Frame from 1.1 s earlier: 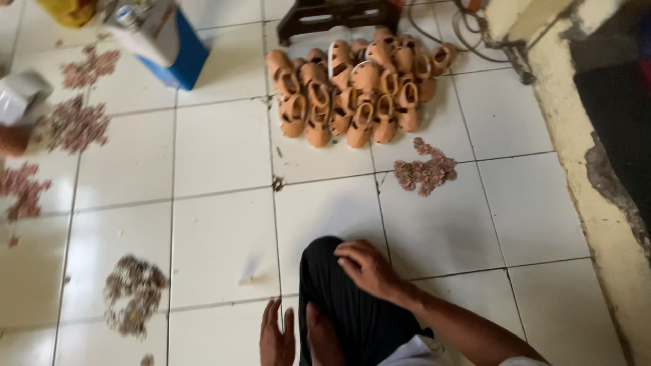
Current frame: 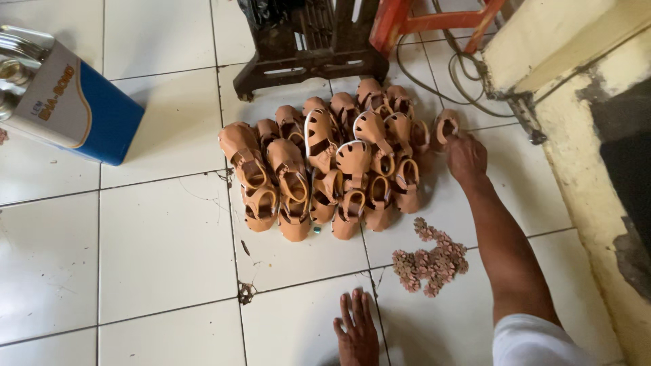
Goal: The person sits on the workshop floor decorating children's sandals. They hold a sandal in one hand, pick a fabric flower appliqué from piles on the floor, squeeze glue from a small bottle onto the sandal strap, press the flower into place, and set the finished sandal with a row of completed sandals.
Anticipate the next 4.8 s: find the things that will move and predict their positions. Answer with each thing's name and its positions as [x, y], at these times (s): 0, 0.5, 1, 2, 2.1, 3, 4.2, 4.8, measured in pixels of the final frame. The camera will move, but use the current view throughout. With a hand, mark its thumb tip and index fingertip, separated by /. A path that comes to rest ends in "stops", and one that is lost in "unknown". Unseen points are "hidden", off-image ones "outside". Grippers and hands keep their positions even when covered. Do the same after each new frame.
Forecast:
tan child's sandal with white sole: [446, 130] [433, 333] hidden hidden hidden hidden hidden hidden
left hand: [366, 313]/[363, 284] [365, 340]/[357, 315] outside outside outside outside outside outside
right hand: [445, 140]/[443, 133] [423, 269]/[420, 262] outside outside outside outside outside outside

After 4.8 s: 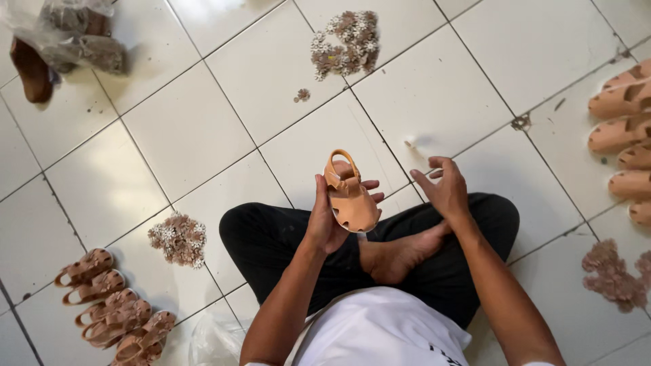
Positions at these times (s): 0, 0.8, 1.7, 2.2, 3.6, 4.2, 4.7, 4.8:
tan child's sandal with white sole: [351, 194] [347, 178] [370, 190] [355, 183] [346, 173] stops
small white glue bottle: [413, 149] [437, 178] [400, 187] [423, 207] [420, 217] [422, 220] [424, 223] [428, 222]
left hand: [315, 177]/[362, 174] [320, 160]/[362, 158] [346, 164]/[376, 172] [326, 164]/[369, 166] [313, 167]/[344, 156] stops
right hand: [408, 169]/[428, 154] [425, 182]/[419, 176] [392, 199]/[382, 201] [410, 219]/[408, 206] [408, 230]/[417, 215] [411, 231]/[419, 217] [413, 232]/[422, 218] [416, 232]/[424, 218]

